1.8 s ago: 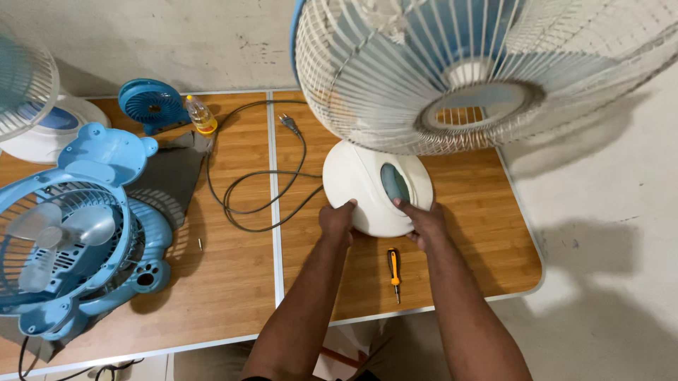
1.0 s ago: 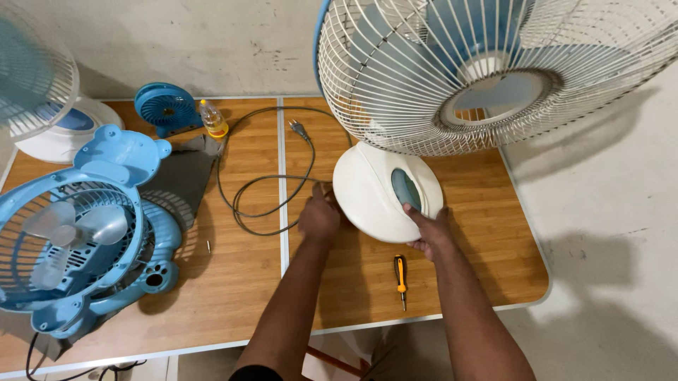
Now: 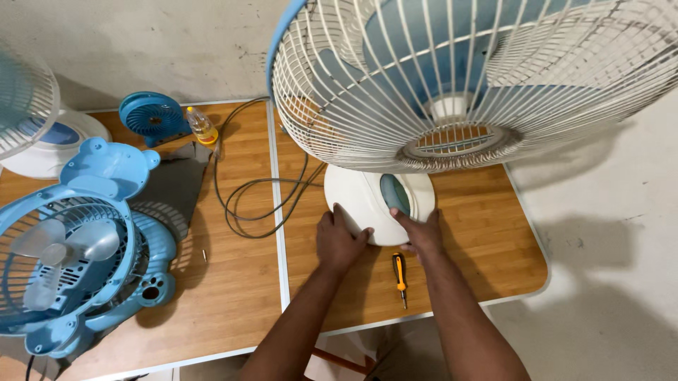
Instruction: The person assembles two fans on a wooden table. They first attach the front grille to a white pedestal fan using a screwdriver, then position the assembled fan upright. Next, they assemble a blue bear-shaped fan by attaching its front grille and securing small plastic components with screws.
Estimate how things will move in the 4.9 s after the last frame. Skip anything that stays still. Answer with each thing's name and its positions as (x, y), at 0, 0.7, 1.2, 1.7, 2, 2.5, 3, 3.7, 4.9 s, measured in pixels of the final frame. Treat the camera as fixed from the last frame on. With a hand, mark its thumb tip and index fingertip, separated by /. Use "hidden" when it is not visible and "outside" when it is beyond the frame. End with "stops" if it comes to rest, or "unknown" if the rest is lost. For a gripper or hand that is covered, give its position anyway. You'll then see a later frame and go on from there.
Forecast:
large white desk fan: (424, 127) (427, 137) (426, 125) (429, 109) (443, 96) (459, 79) (463, 77) (406, 106) (406, 106)
blue bear fan body with blades: (66, 249) (66, 249) (66, 249) (66, 249) (66, 249) (66, 249) (66, 249) (66, 249) (134, 235)
left hand: (371, 232)/(334, 205) (378, 247)/(332, 203) (369, 239)/(336, 183) (361, 222)/(348, 160) (370, 209)/(356, 150) (383, 192)/(374, 145) (386, 190)/(375, 147) (316, 230)/(297, 196) (25, 314)/(26, 307)
right hand: (393, 211)/(430, 206) (386, 217)/(418, 236) (385, 221)/(416, 189) (382, 210)/(421, 186) (387, 200)/(427, 178) (399, 183)/(440, 162) (402, 179)/(442, 159) (333, 219)/(348, 195) (146, 249)/(153, 237)

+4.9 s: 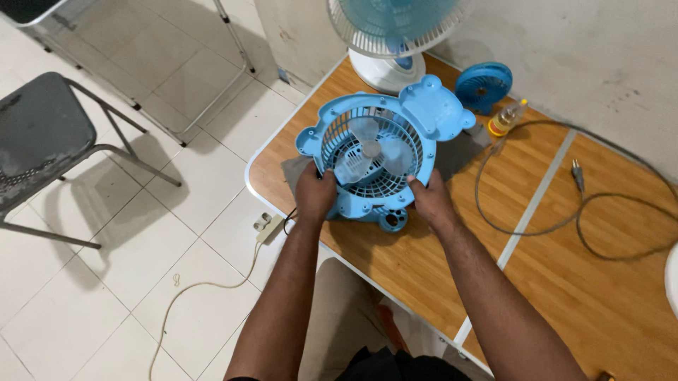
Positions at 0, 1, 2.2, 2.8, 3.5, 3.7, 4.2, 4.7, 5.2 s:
blue bear fan body with blades: (375, 151) (472, 175) (521, 231) (532, 236) (530, 236) (524, 235) (526, 237) (545, 245) (582, 243)
blue bear-face front grille: (376, 210) (376, 210) (376, 210) (376, 210) (376, 210) (376, 210) (376, 210) (410, 168) (528, 215)
left hand: (329, 169)/(326, 163) (425, 189)/(418, 182) (474, 247)/(464, 225) (462, 220)/(465, 207) (431, 237)/(412, 224) (434, 241)/(421, 227) (431, 232)/(426, 207) (397, 199)/(396, 185) (443, 213)/(438, 184)
right hand: (409, 177)/(413, 170) (513, 212)/(510, 208) (549, 274)/(561, 274) (538, 299)/(564, 291) (540, 289)/(578, 289) (549, 282)/(582, 275) (557, 255)/(585, 239) (529, 267)/(550, 249) (530, 271)/(550, 255)

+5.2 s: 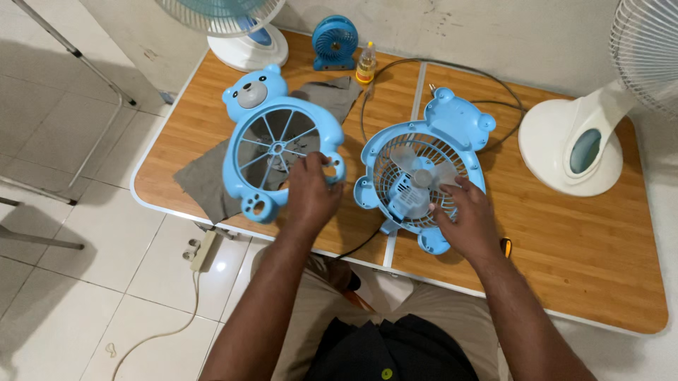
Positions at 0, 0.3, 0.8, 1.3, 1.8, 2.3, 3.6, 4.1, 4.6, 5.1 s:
blue bear fan body with blades: (424, 175) (424, 175) (424, 175) (424, 175) (424, 175) (424, 175) (424, 175) (435, 167) (431, 187) (432, 187)
blue bear-face front grille: (278, 146) (342, 161) (414, 186) (417, 189) (414, 201) (435, 182) (441, 154) (433, 156) stops
left hand: (342, 184)/(325, 158) (418, 208)/(403, 181) (483, 248)/(469, 208) (363, 193)/(326, 183) (352, 175)/(331, 168) (301, 163)/(343, 179) (389, 202)/(371, 180) (375, 189)/(366, 175) (376, 209)/(363, 198) (379, 213)/(368, 201)
right hand: (432, 208)/(443, 188) (443, 194)/(437, 180) (486, 186)/(474, 177) (471, 165)/(477, 155) (459, 217)/(488, 203) (482, 172)/(515, 137) (449, 116)/(453, 79) (461, 221)/(468, 206) (466, 223)/(477, 203) (415, 251)/(460, 208)

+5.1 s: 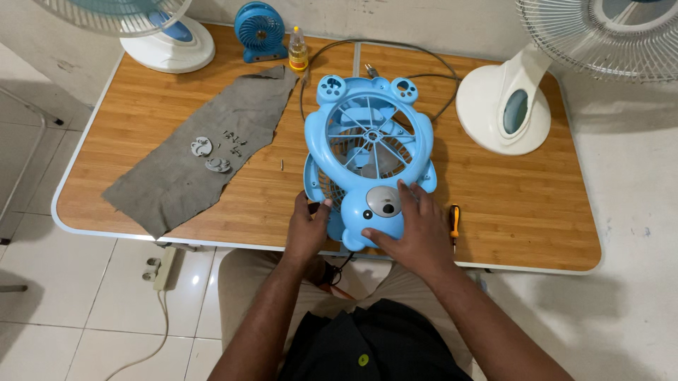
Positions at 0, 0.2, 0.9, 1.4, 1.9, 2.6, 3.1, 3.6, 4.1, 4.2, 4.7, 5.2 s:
blue bear-face front grille: (373, 143) (374, 143) (372, 145) (416, 124) (424, 133) (389, 174) (389, 189) (375, 196) (383, 186) (384, 180) (381, 161) (377, 162)
left hand: (328, 202)/(318, 192) (329, 202)/(317, 190) (326, 202)/(312, 191) (331, 192)/(299, 173) (406, 209)/(399, 186) (310, 184)/(316, 179) (289, 151)/(297, 161) (303, 141)/(300, 129) (307, 159)/(300, 147) (305, 168)/(300, 157) (309, 190)/(309, 177) (314, 190)/(311, 178)
right hand: (366, 234)/(403, 186) (364, 223)/(398, 183) (381, 254)/(365, 188) (386, 214)/(414, 137) (362, 174)/(419, 120) (419, 187)/(414, 170) (407, 213)/(414, 202) (391, 237)/(391, 221) (390, 225)/(391, 207) (389, 220)/(391, 203) (382, 199)/(387, 182) (379, 197)/(383, 183)

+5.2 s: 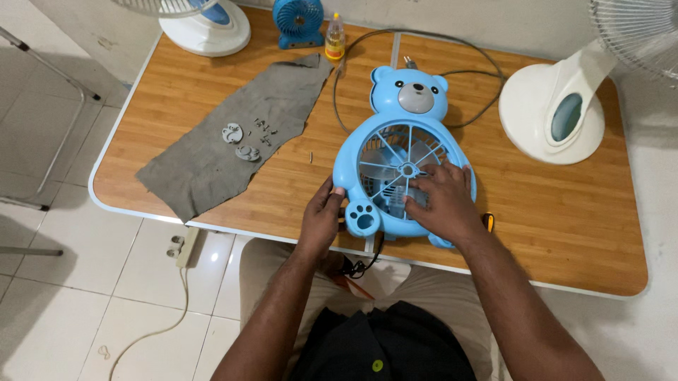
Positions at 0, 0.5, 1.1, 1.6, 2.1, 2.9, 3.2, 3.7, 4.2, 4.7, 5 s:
blue bear fan body with blades: (403, 164) (403, 164) (412, 176) (426, 163) (458, 146) (480, 150) stops
blue bear-face front grille: (408, 166) (415, 156) (313, 129) (328, 125) (342, 125) (344, 116) (361, 139) (339, 235) (342, 216) (341, 209) (341, 197)
left hand: (341, 191)/(337, 177) (341, 189)/(322, 173) (271, 186)/(270, 168) (289, 176)/(287, 160) (303, 173)/(299, 159) (381, 206)/(357, 178) (410, 238)/(390, 180) (270, 210)/(225, 189) (280, 220)/(246, 201) (244, 206)/(243, 188) (256, 155)/(249, 132)
right hand: (407, 204)/(412, 189) (404, 198)/(413, 177) (443, 150)/(456, 144) (481, 170)/(475, 174) (519, 144)/(513, 149) (357, 220)/(368, 174) (406, 195)/(394, 179) (399, 226)/(386, 215) (389, 215)/(405, 217) (413, 241)/(393, 216) (398, 249)/(390, 239)

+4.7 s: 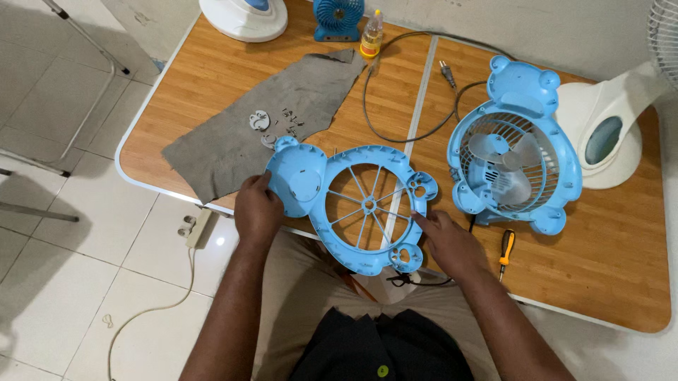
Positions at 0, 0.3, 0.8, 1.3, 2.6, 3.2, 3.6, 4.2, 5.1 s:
blue bear-face front grille: (363, 203) (366, 191) (378, 172) (378, 172) (378, 172) (377, 160) stops
small round gray plastic insert: (270, 141) (272, 142) (276, 145) (273, 147) (375, 212) (352, 204) (357, 202) (340, 196) (339, 201)
left hand: (268, 190)/(269, 173) (285, 141)/(279, 118) (266, 152)/(264, 137) (284, 153)/(262, 136) (369, 214)/(378, 205) (350, 227)/(331, 193) stops
right hand: (431, 242)/(414, 215) (416, 249)/(409, 238) (403, 247)/(401, 243) (378, 244)/(375, 240) (381, 223)/(375, 216) (365, 211)/(361, 202) (369, 205)/(361, 198) (348, 207)/(350, 201) (354, 208)/(351, 200)

